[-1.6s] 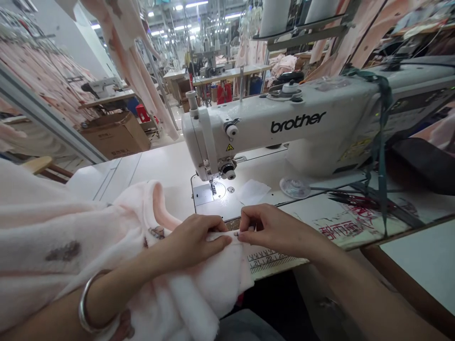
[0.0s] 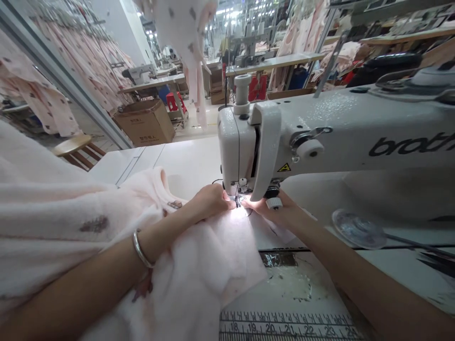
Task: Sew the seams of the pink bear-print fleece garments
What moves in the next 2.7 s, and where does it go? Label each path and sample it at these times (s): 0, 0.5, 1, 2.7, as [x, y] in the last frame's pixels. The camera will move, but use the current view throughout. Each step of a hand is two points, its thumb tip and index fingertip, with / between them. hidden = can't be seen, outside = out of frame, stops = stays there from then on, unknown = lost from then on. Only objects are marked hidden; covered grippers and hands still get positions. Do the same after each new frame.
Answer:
pink bear-print fleece garment: hidden [130, 235] [124, 234] [121, 232]

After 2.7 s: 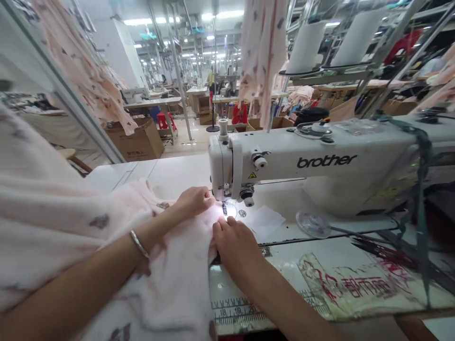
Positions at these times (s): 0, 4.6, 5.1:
right hand: [227, 244]/[218, 243] outside outside

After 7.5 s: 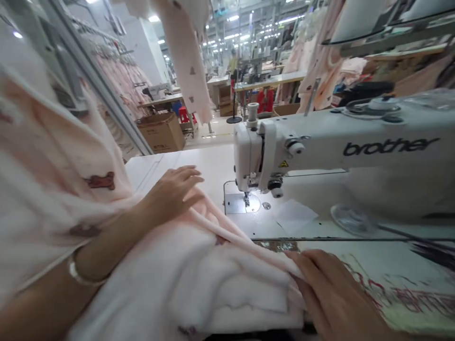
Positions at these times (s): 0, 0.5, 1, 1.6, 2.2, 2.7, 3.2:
pink bear-print fleece garment: [142, 251] [168, 237] [158, 241] [161, 228] [162, 236] [182, 234] [176, 236]
left hand: [199, 205]/[205, 191] [262, 317]/[243, 310] [255, 252]/[233, 253] [262, 264]/[257, 259] [279, 273]/[271, 256] [285, 261]/[275, 261] [276, 262]/[277, 261]

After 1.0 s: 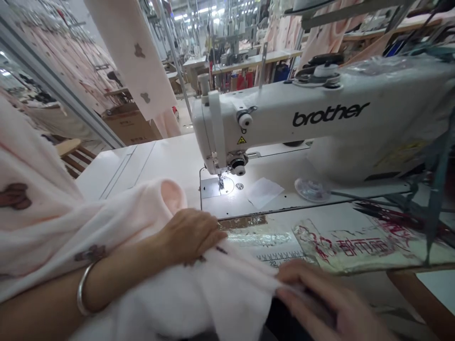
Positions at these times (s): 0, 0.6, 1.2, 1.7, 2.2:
pink bear-print fleece garment: [117, 232] [119, 219] [126, 227] [144, 222] [139, 225]
left hand: [223, 228]/[205, 233] [226, 237]/[223, 234] [245, 244]/[239, 230] [247, 232]/[242, 234] [241, 234]/[243, 234]
right hand: [273, 266]/[270, 278] [261, 234]/[259, 245] [261, 231]/[264, 236] [259, 232]/[262, 230] [260, 238]/[256, 226]

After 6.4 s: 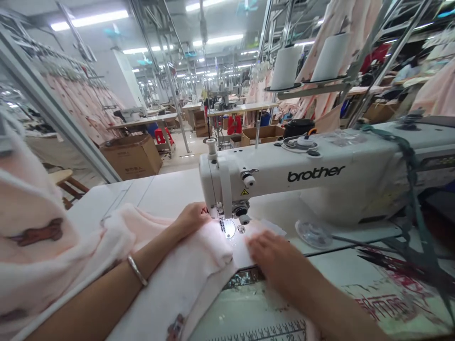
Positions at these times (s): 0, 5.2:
left hand: [212, 216]/[209, 219] [175, 217]/[176, 215]

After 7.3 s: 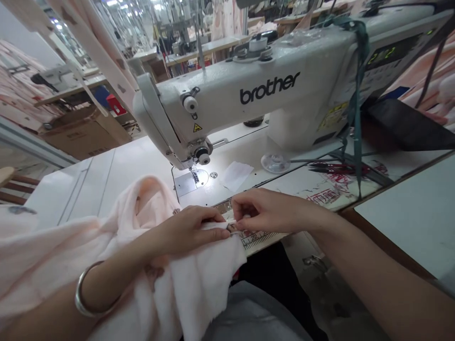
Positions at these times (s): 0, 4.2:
pink bear-print fleece garment: [128, 265] [119, 240]
right hand: [243, 223]/[241, 225] [210, 198]/[198, 201]

